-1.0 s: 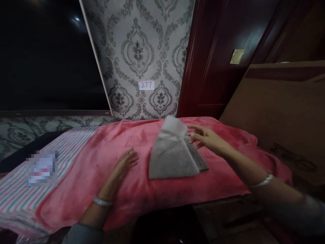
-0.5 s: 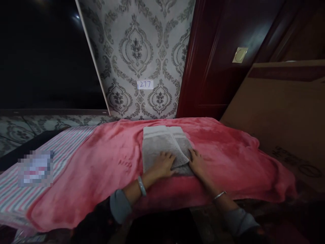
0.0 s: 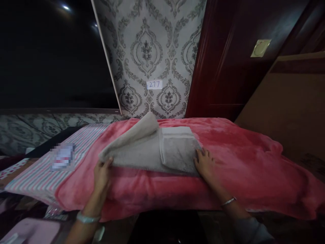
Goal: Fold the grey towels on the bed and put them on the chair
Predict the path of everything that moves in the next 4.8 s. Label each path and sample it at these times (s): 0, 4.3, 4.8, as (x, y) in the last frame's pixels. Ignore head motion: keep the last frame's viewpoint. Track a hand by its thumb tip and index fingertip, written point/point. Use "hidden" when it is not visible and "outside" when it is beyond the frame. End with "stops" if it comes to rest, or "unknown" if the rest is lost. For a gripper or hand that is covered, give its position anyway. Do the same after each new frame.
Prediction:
grey towel with pale band: (155, 149) (172, 163) (172, 165)
left hand: (109, 161)/(110, 157) (99, 174)/(107, 167) (130, 161)/(134, 157)

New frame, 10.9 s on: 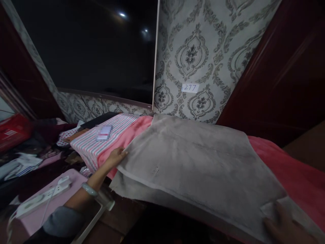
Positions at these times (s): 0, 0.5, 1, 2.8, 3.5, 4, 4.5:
grey towel with pale band: (133, 190) (133, 190) hidden hidden (171, 120) (170, 120) hidden
grey towel with small emblem: (198, 166) (196, 166) (194, 165) (187, 150) (190, 148) (190, 150) (182, 144)

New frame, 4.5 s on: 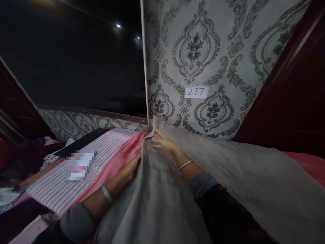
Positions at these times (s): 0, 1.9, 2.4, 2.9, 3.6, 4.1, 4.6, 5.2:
grey towel with pale band: hidden hidden hidden hidden (254, 149) (250, 150) (253, 137) (255, 143)
grey towel with small emblem: (198, 183) (205, 218) (210, 202) (207, 184) (211, 184) (212, 179) stops
right hand: (155, 136)/(156, 129) outside outside (277, 160)/(271, 153) (286, 154)/(289, 150) (284, 151)/(279, 148) (285, 147)/(277, 135) (247, 150)/(241, 148)

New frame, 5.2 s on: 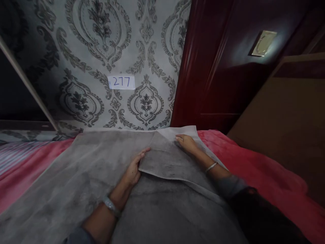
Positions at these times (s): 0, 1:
left hand: (146, 154)/(149, 150) (160, 168)/(163, 157)
right hand: (175, 141)/(173, 140) (193, 160)/(192, 151)

